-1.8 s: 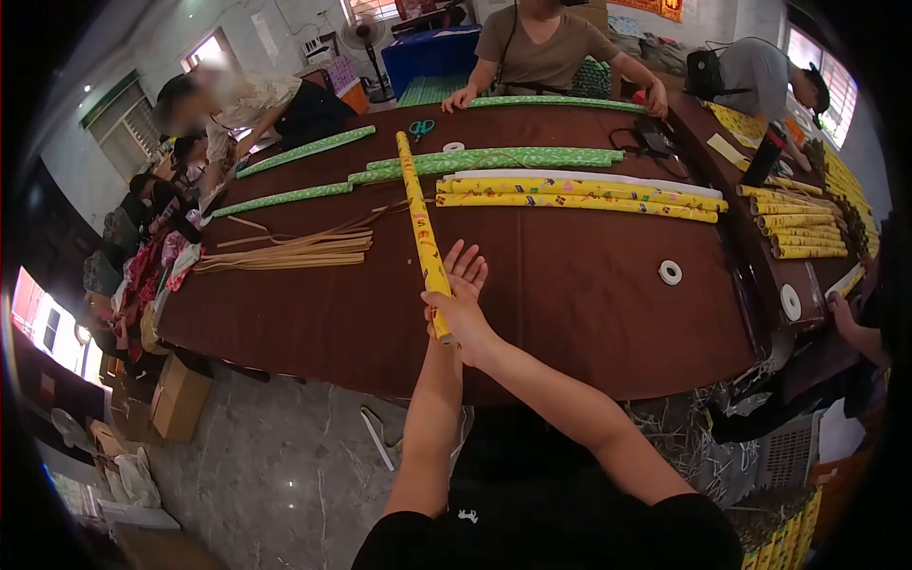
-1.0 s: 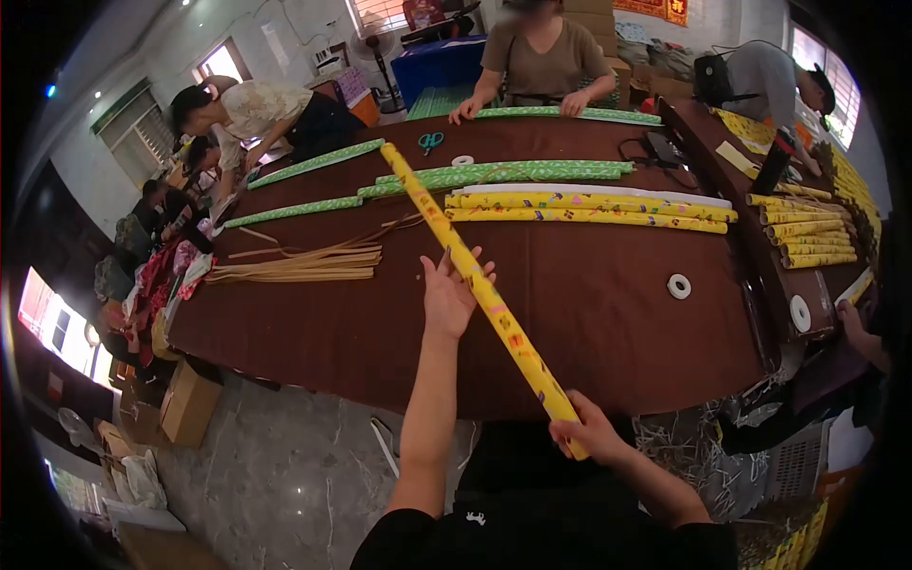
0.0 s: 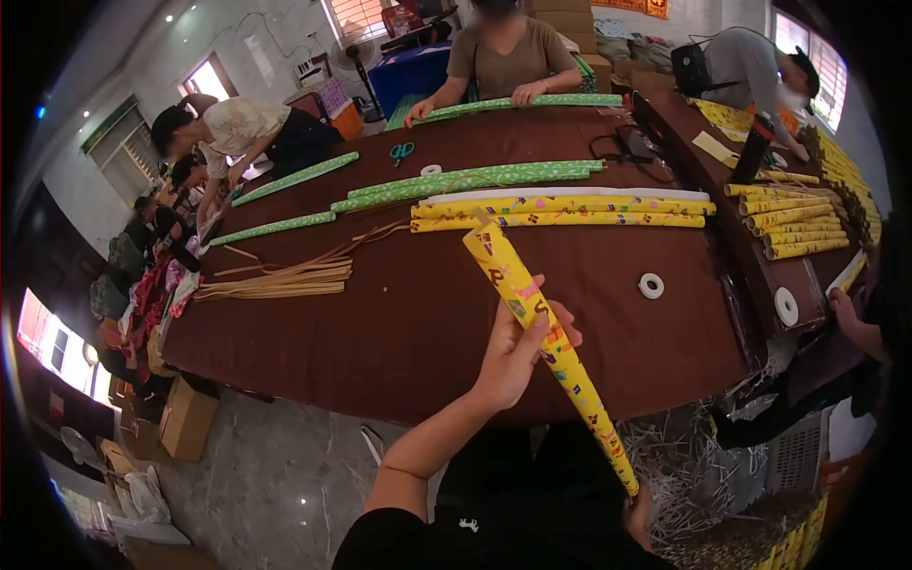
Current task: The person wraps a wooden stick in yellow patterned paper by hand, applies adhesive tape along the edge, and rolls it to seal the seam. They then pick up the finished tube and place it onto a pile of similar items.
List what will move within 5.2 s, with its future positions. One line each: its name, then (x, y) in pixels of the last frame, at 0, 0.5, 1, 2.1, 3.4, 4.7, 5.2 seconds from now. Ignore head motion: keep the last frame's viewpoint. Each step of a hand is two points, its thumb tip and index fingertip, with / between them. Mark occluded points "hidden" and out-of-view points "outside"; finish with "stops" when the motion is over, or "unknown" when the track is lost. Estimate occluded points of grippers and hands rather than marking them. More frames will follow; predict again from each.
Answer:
finished yellow patterned paper tube: (559, 349) (579, 383) (484, 327) (500, 324) (803, 255) hidden hidden
left hand: (540, 317)/(540, 276) (576, 382)/(563, 326) (399, 219)/(411, 214) (319, 212)/(329, 218) (631, 361)/(644, 344) (625, 366)/(642, 351) (627, 360)/(643, 342)
right hand: (625, 497)/(636, 481) (625, 500)/(635, 481) (619, 503)/(631, 483) (703, 400)/(682, 378) (759, 288)/(768, 281) (637, 209)/(634, 191) (618, 206)/(616, 187)

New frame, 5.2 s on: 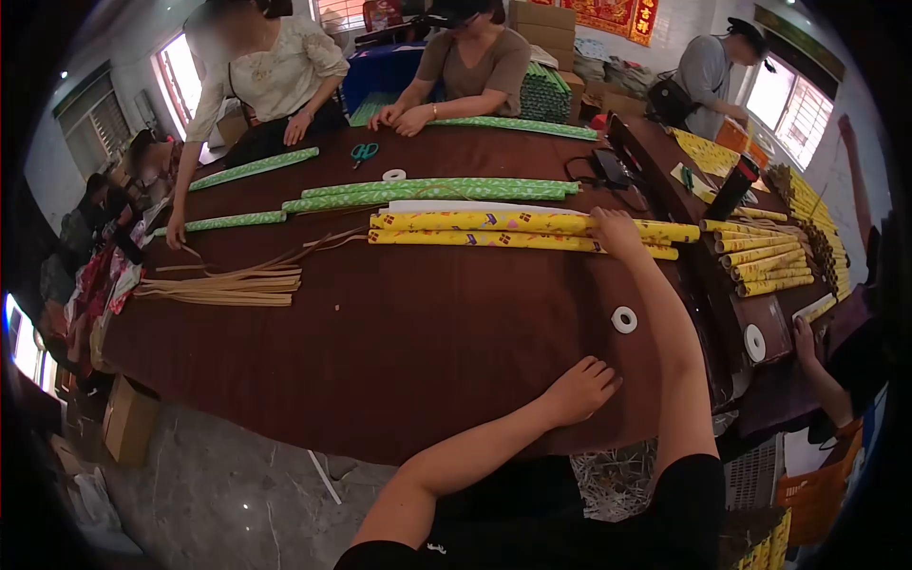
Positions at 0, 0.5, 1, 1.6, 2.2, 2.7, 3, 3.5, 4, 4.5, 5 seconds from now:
yellow patterned paper roll with loose white edge: (534, 222) (499, 322) (483, 410) (522, 414) (561, 410) (561, 401) (551, 400) (537, 397) (541, 398) (520, 408) (501, 412)
white adhesive tape roll: (624, 319) (624, 319) (624, 319) (624, 319) (624, 319) (624, 319) (624, 319) (624, 319) (624, 319) (623, 319) (413, 379)
left hand: (599, 396)/(617, 379) (543, 342)/(541, 311) (464, 431)/(459, 402) (456, 435)/(459, 409) (466, 429)/(467, 411) (471, 425)/(479, 399) (474, 419)/(478, 398) (465, 414)/(474, 387) (467, 414)/(472, 392) (474, 424)/(476, 396) (477, 428)/(479, 396)
right hand: (594, 234)/(594, 214) (597, 320)/(595, 302) (607, 396)/(603, 384) (571, 434)/(585, 400) (569, 423)/(582, 405) (569, 421)/(570, 398) (569, 416)/(568, 393) (562, 408)/(573, 390) (563, 410)/(576, 394) (623, 332)/(627, 323) (412, 364)/(406, 376)

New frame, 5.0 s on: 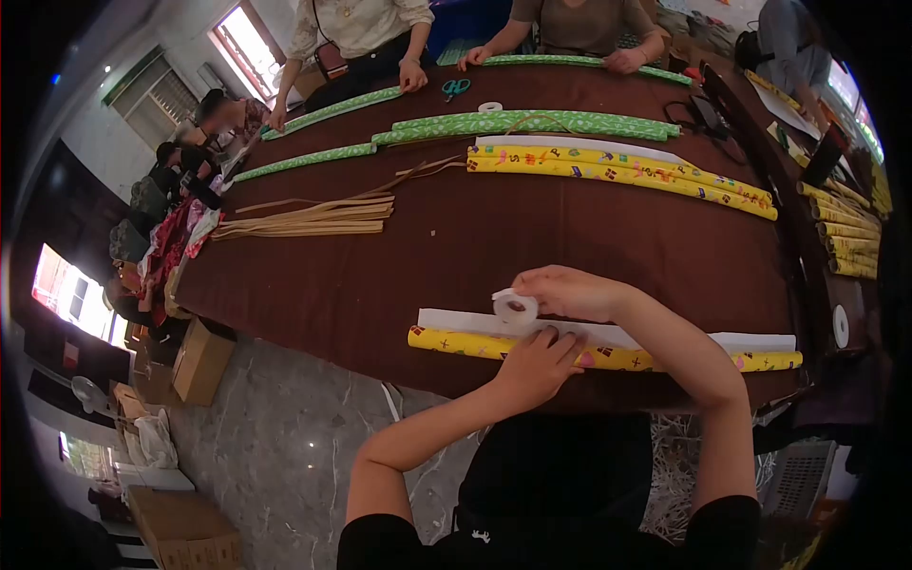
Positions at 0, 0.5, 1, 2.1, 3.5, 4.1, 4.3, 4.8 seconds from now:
yellow patterned paper roll with loose white edge: (606, 353) (594, 354) (582, 354) (588, 351) stops
white adhesive tape roll: (516, 308) (502, 321) (497, 314) (510, 332) (517, 322) stops
left hand: (576, 371)/(583, 334) (576, 374)/(583, 335) (566, 366)/(562, 343) (453, 339)/(444, 333) (422, 312)/(408, 298) stops
right hand: (516, 289)/(509, 304) (495, 315)/(498, 329) (500, 310)/(500, 326) (495, 351)/(494, 334) (502, 333)/(501, 325) (500, 331)/(501, 323) (502, 330)/(503, 325) (504, 328)/(511, 329)

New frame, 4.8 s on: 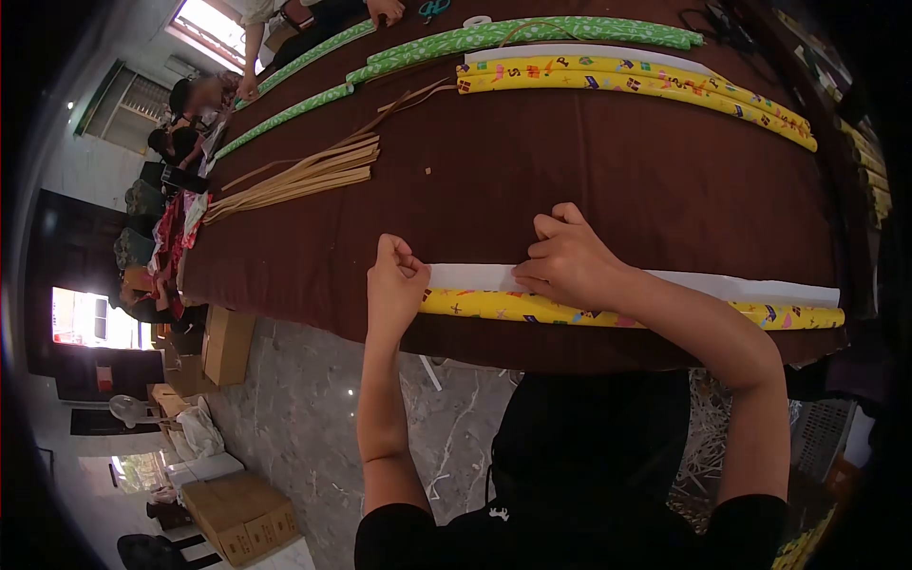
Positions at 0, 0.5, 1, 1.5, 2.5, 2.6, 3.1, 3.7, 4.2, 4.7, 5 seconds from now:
yellow patterned paper roll with loose white edge: (630, 308) (601, 311) (620, 311) (633, 311) (660, 312) (658, 312) (655, 314) (690, 314) (702, 313) (710, 310) (715, 315)
white adhesive tape roll: (539, 272) (533, 271) (540, 272) (696, 268) (705, 280) (702, 281) (700, 281) (805, 299) (806, 307) stops
left hand: (423, 267)/(407, 258) (430, 261)/(432, 251) (514, 300)/(508, 283) (516, 305)/(513, 281) (529, 308)/(524, 277) (545, 305)/(532, 274) (688, 310)/(678, 284) (681, 311)/(671, 281) (686, 309)/(675, 287) (716, 293)/(710, 278) (733, 303)/(733, 290)
right hand: (524, 281)/(533, 281) (526, 284)/(522, 277) (525, 282)/(521, 262) (674, 267)/(688, 243) (683, 279)/(697, 258) (681, 279)/(696, 257) (680, 276)/(695, 256) (784, 296)/(801, 282) (786, 297)/(806, 291) (780, 302)/(797, 290) (786, 302)/(805, 290)

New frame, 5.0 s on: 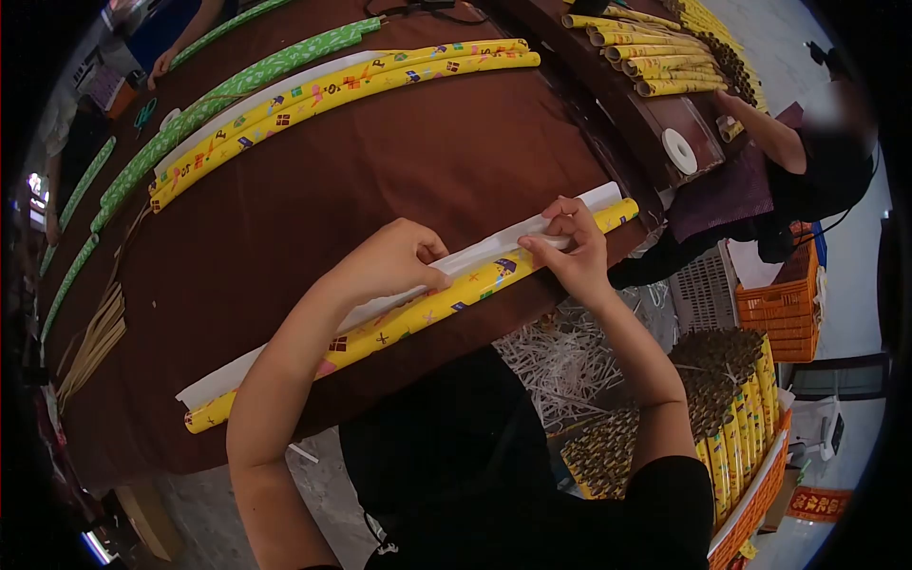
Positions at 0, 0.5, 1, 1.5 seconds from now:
yellow patterned paper roll with loose white edge: (430, 308) (429, 305) (436, 301) (446, 297)
left hand: (444, 285)/(446, 269) (457, 272)/(460, 257) (465, 262)/(482, 236) (478, 251)/(487, 230)

